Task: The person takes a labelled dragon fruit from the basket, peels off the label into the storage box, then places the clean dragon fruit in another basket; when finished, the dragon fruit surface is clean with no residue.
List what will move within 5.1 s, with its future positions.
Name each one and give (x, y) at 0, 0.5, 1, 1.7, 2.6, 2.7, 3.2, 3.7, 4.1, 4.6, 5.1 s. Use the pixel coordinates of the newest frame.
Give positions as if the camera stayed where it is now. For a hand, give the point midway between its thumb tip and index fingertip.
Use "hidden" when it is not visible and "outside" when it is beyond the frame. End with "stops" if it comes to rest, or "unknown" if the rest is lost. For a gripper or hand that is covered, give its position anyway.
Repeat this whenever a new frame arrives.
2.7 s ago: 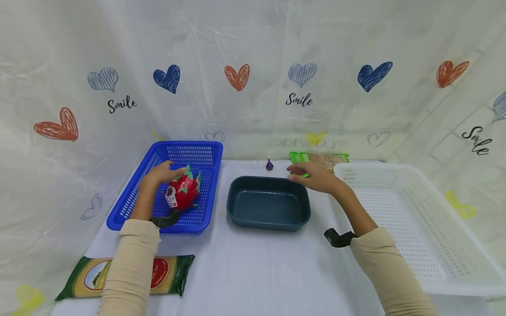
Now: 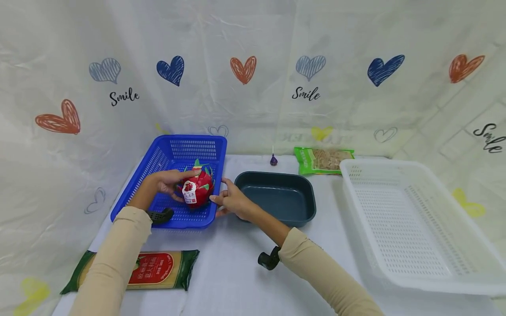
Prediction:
red dragon fruit with green tips: (198, 189) (198, 186) (198, 185) (192, 171) (194, 167) (198, 167) (215, 181) (238, 199) (250, 208) (264, 201) (268, 191)
white and red sticker label: (190, 192) (194, 190) (194, 189) (188, 175) (183, 175) (187, 177) (211, 194) (237, 214) (252, 225) (269, 212) (274, 202)
left hand: (201, 177) (202, 177) (202, 170) (196, 156) (188, 156) (190, 157) (203, 167) (225, 187) (241, 197) (259, 187) (260, 177)
right hand: (221, 188) (221, 188) (221, 188) (221, 189) (221, 190) (221, 190) (222, 194) (243, 200) (271, 180) (293, 175) (288, 181)

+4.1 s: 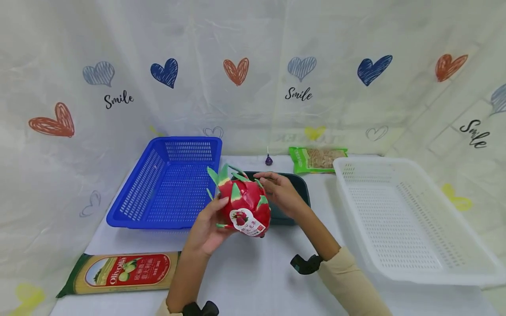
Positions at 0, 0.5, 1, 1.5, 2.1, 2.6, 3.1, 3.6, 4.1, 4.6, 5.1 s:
red dragon fruit with green tips: (244, 205) (258, 198) (260, 189) (262, 183) (258, 183) (258, 183) (256, 181) (256, 180) (256, 181) (254, 177) (251, 175)
white and red sticker label: (247, 222) (263, 209) (268, 199) (270, 194) (272, 192) (272, 194) (272, 192) (273, 191) (272, 192) (269, 186) (267, 183)
left hand: (236, 196) (253, 186) (254, 176) (253, 174) (256, 174) (256, 175) (255, 173) (254, 173) (255, 174) (250, 171) (247, 169)
right hand: (265, 179) (286, 173) (281, 179) (288, 175) (286, 182) (288, 184) (287, 183) (285, 183) (287, 186) (289, 180) (285, 185)

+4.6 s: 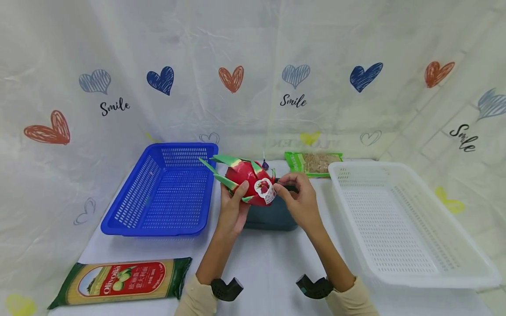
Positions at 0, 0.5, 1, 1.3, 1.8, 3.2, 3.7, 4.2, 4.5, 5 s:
right hand: (284, 184) (280, 189) (279, 191) (280, 194) (278, 202) (280, 200) (279, 200) (277, 199) (278, 202) (277, 206)

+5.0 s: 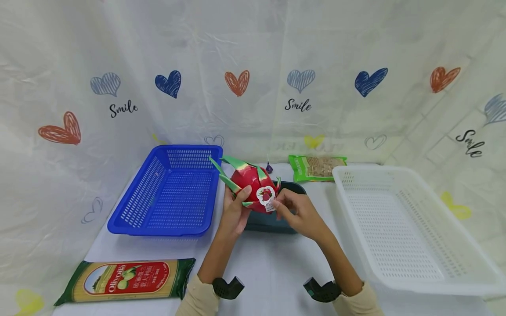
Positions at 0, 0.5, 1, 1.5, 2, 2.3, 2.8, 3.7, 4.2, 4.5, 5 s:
red dragon fruit with green tips: (253, 188) (255, 188) (255, 189) (254, 189) (253, 189) (253, 188) (246, 184) stops
white and red sticker label: (267, 198) (269, 200) (272, 203) (272, 204) (273, 204) (272, 204) (284, 196) (270, 196) (269, 199) (269, 203) (270, 206)
left hand: (250, 180) (253, 181) (255, 182) (254, 183) (253, 182) (252, 181) (244, 176) (239, 175) stops
right hand: (281, 208) (282, 209) (286, 208) (290, 208) (290, 208) (291, 210) (300, 200) (279, 201) (282, 203) (281, 204) (281, 208)

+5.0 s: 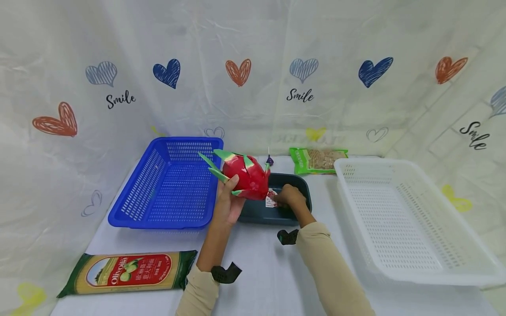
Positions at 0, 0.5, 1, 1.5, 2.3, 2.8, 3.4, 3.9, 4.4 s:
red dragon fruit with green tips: (245, 177) (246, 178) (246, 179) (247, 179) (248, 180) (250, 181) (253, 182) (257, 184) (270, 183)
right hand: (283, 201) (283, 200) (286, 206) (286, 203) (321, 173) (433, 193) (490, 236) (490, 238) (486, 227)

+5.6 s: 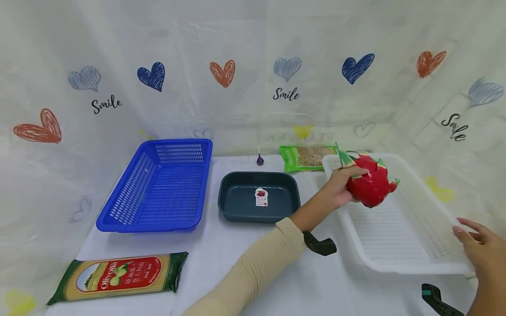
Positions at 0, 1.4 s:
red dragon fruit with green tips: (368, 181) (378, 204)
left hand: (372, 167) (376, 188)

